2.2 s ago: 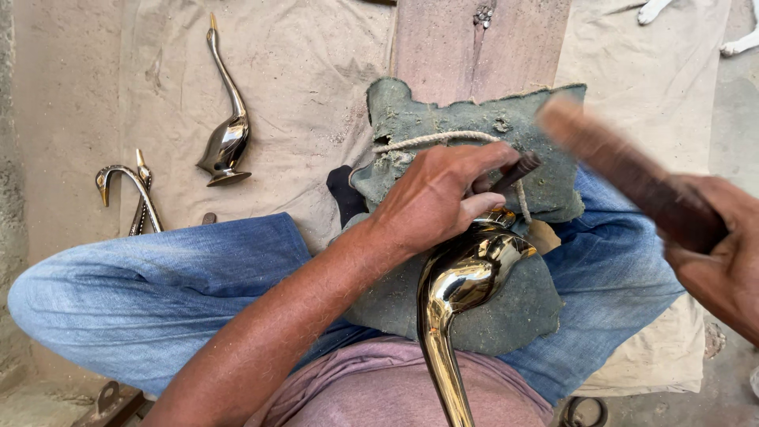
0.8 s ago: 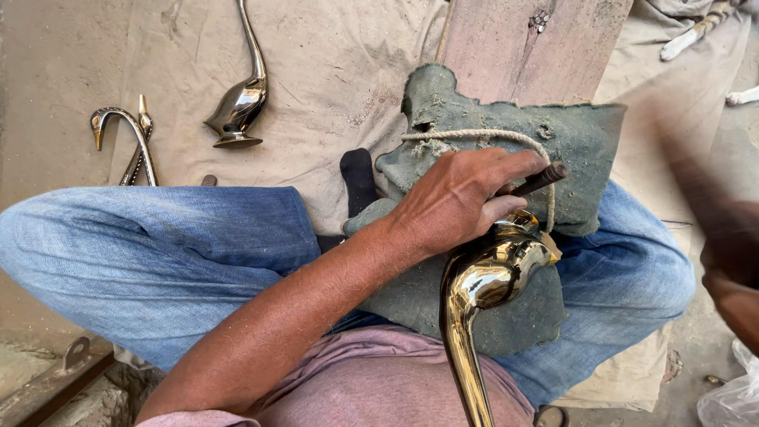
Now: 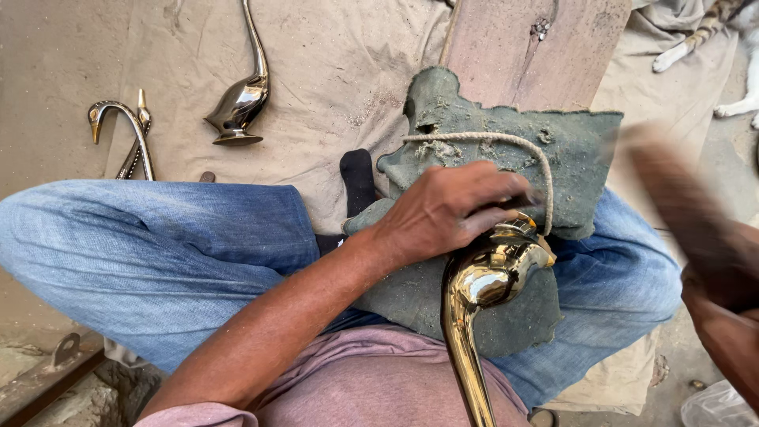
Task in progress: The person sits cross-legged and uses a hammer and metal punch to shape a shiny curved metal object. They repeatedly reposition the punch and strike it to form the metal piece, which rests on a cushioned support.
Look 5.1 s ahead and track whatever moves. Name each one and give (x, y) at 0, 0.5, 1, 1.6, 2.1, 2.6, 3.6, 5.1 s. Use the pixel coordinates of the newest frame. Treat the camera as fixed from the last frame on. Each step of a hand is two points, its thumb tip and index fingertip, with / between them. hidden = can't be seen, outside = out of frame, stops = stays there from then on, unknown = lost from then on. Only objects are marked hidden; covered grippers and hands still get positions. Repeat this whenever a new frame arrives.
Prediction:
dark wooden mallet stick: (688, 219) (725, 198) (675, 210) (639, 226) (654, 194) (735, 181) (580, 358) (580, 358)
dark metal punch: (519, 199) (519, 187) (523, 180) (520, 195) (514, 189) (504, 198) hidden (349, 159)
shiny brass swan figurine: (486, 278) (486, 278) (486, 278) (486, 278) (486, 278) (486, 278) (469, 270) (526, 301)
off-white rope: (500, 136) (500, 136) (500, 136) (500, 136) (500, 136) (500, 136) (500, 136) (448, 202)
left hand: (514, 211)/(525, 175) (512, 212)/(523, 169) (513, 207)/(525, 160) (509, 215)/(525, 178) (507, 215)/(515, 175) (502, 220)/(505, 192) (501, 249)/(492, 180) (344, 152)/(371, 148)
right hand: (707, 274)/(708, 245) (736, 283)/(734, 256) (734, 270)/(736, 244) (686, 270)/(697, 233) (682, 258)/(698, 218) (692, 254)/(720, 216) (451, 397)/(467, 374) (442, 412)/(433, 385)

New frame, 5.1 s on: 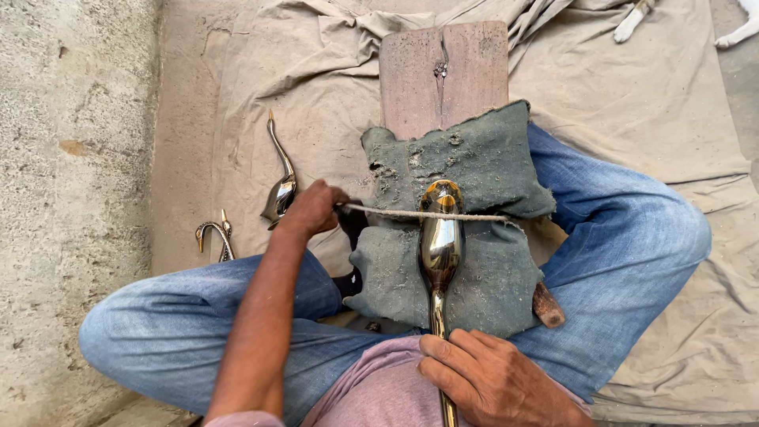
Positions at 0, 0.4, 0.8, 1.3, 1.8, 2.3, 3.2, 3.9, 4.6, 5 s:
dark wooden mallet stick: (544, 304) (544, 304) (544, 304) (544, 304) (544, 304) (544, 304) (600, 194) (579, 174) (616, 255) (663, 251)
dark metal punch: (346, 208) (364, 211) (362, 223) (384, 221) (410, 219) (444, 216) (437, 213) (427, 215) (415, 217) (430, 223)
shiny brass swan figurine: (440, 255) (438, 252) (426, 242) (426, 242) (426, 242) (444, 216) (439, 210) (434, 211) (409, 207) (409, 207)
off-white rope: (427, 215) (438, 217) (438, 219) (451, 186) stops
grey-green cloth cushion: (445, 280) (445, 280) (445, 280) (452, 278) (458, 246) stops
left hand: (340, 204)/(361, 195) (370, 207)/(382, 197) (375, 214)/(383, 198) (377, 250)/(403, 258) (387, 223)/(380, 218) (476, 237)/(440, 158) (476, 221)/(428, 165) (464, 229)/(423, 166) (428, 246)/(420, 208) (438, 249)/(428, 201)
right hand: (448, 387)/(428, 359) (444, 385)/(429, 351) (499, 323)/(503, 311) (492, 335)/(526, 272) (506, 297)/(529, 238) (543, 307)/(565, 266) (564, 194)/(590, 152) (552, 179)/(578, 134) (633, 243)/(647, 214) (624, 300)/(639, 275)

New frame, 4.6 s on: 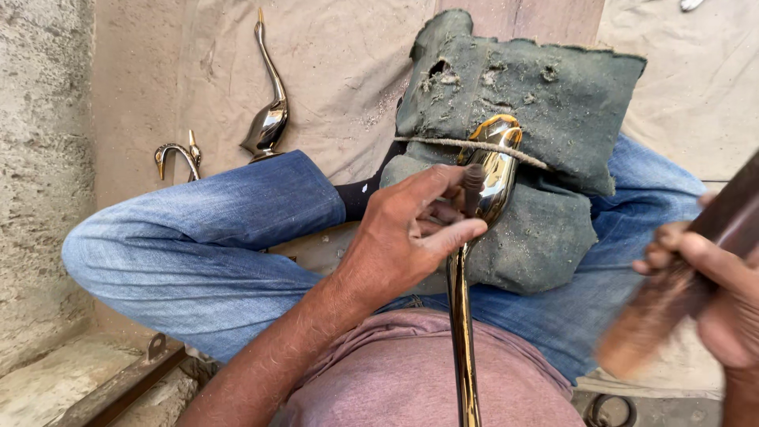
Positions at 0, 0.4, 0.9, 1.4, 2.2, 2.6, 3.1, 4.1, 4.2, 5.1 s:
dark wooden mallet stick: (688, 267) (722, 265) (698, 172) (657, 239) (635, 216) (728, 191) (728, 313) (652, 142) (662, 154) (696, 250)
dark metal punch: (471, 190) (490, 200) (506, 207) (516, 214) (505, 204) (515, 212) (496, 193) (505, 194) (508, 196) (493, 185)
left hand: (483, 228)/(480, 178) (490, 231)/(495, 172) (497, 237)/(506, 188) (498, 242)/(527, 194) (498, 233)/(508, 181) (496, 239)/(516, 194) (490, 231)/(489, 176) (491, 231)/(499, 183) (491, 233)/(501, 186) (487, 226)/(487, 174)
right hand: (686, 249)/(707, 219) (645, 301)/(664, 277) (657, 260)/(670, 221) (648, 271)/(670, 240) (652, 262)/(676, 238) (652, 283)/(667, 248) (664, 228)/(686, 242) (638, 222)/(653, 213) (641, 232)/(656, 227) (631, 219)/(654, 222)

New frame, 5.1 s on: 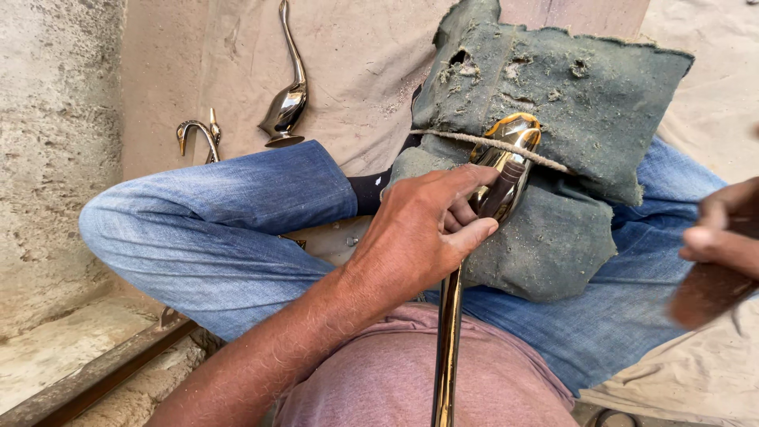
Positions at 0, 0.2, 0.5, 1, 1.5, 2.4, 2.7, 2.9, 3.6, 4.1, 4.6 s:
dark wooden mallet stick: (723, 273) (677, 121) (680, 114) (693, 158) (698, 274) (648, 139) (654, 130) (674, 129) (648, 235) (699, 300) (635, 304)
dark metal punch: (502, 187) (506, 189) (508, 192) (508, 192) (533, 215) (494, 193) (491, 191) (492, 190) (521, 211) (521, 153) (526, 123)
left hand: (492, 230)/(497, 176) (493, 230)/(498, 174) (493, 231)/(503, 180) (493, 231)/(505, 176) (507, 247)/(527, 216) (482, 231)/(489, 190) (483, 229)/(488, 182) (485, 232)/(494, 170) (496, 240)/(527, 190) (500, 203)/(521, 147) (508, 169)/(521, 110)
right hand: (657, 232)/(681, 237) (642, 218)/(668, 220) (644, 217)/(665, 208) (658, 260)/(665, 233) (624, 302)/(655, 263) (647, 223)/(657, 183) (641, 224)/(653, 187) (640, 220)/(660, 192) (616, 287)/(641, 248) (644, 302)/(680, 268) (575, 349)/(596, 310)

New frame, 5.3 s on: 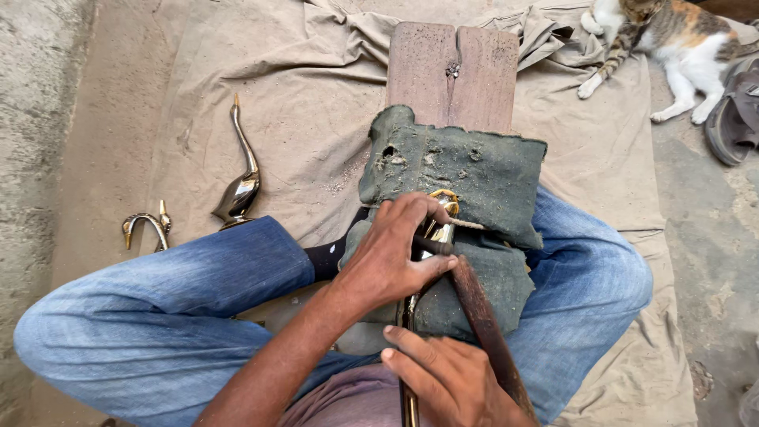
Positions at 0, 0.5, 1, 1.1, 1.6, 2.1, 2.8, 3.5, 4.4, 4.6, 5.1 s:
dark wooden mallet stick: (489, 332) (489, 332) (489, 332) (489, 332) (489, 332) (490, 340) (540, 141) (553, 161) (604, 244) (606, 263) (638, 304)
dark metal punch: (432, 246) (412, 221) (419, 212) (426, 170) (392, 206) (429, 192) (417, 184) (465, 178) (502, 206) (504, 214) (444, 177)
shiny brass swan figurine: (427, 255) (431, 265) (434, 257) (435, 249) (439, 246) (437, 240) stops
off-white rope: (457, 222) (434, 216) (445, 214) (454, 189) (459, 214) stops
left hand: (450, 266)/(440, 214) (450, 264)/(425, 207) (451, 216)/(427, 207) (449, 185)/(432, 180) (389, 219)/(396, 196) (437, 219)/(431, 183) (441, 209)/(416, 173) (462, 213)/(461, 169) (470, 214)/(484, 206) (470, 216)/(487, 213) (446, 211)/(444, 174)
right hand: (409, 377)/(404, 353) (408, 377)/(401, 355) (394, 374)/(387, 348) (394, 373)/(389, 348) (414, 384)/(404, 359) (484, 381)/(517, 349) (590, 190)/(578, 129) (581, 211)/(569, 159) (576, 305)/(579, 281) (568, 313)/(577, 300) (601, 276)/(610, 267)

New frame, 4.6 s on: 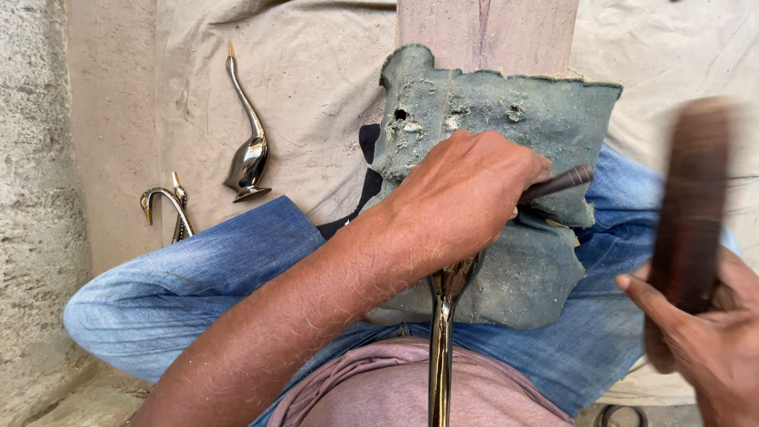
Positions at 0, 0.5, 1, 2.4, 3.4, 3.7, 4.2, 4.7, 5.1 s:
dark wooden mallet stick: (688, 231) (726, 282) (590, 58) outside (722, 122) (658, 202) (683, 268) (690, 322) (711, 91)
dark metal punch: (555, 185) (474, 143) (470, 138) (440, 170) (531, 165) (549, 178) (562, 211) (545, 180) (491, 145)
left hand: (508, 189)/(531, 183) (477, 187)/(474, 138) (474, 184)/(466, 136) (467, 199)/(440, 171) (503, 200)/(513, 173) (508, 189)/(518, 189) (526, 216)/(531, 208) (518, 221)/(543, 180) (485, 191)/(490, 140)
right hand: (628, 289)/(642, 275) (678, 247)/(691, 233) (639, 103)/(635, 47) (653, 107)/(659, 51) (676, 236)/(687, 215) (648, 272)/(667, 254) (611, 319)/(620, 312) (615, 317)/(635, 312) (657, 202)/(690, 163)

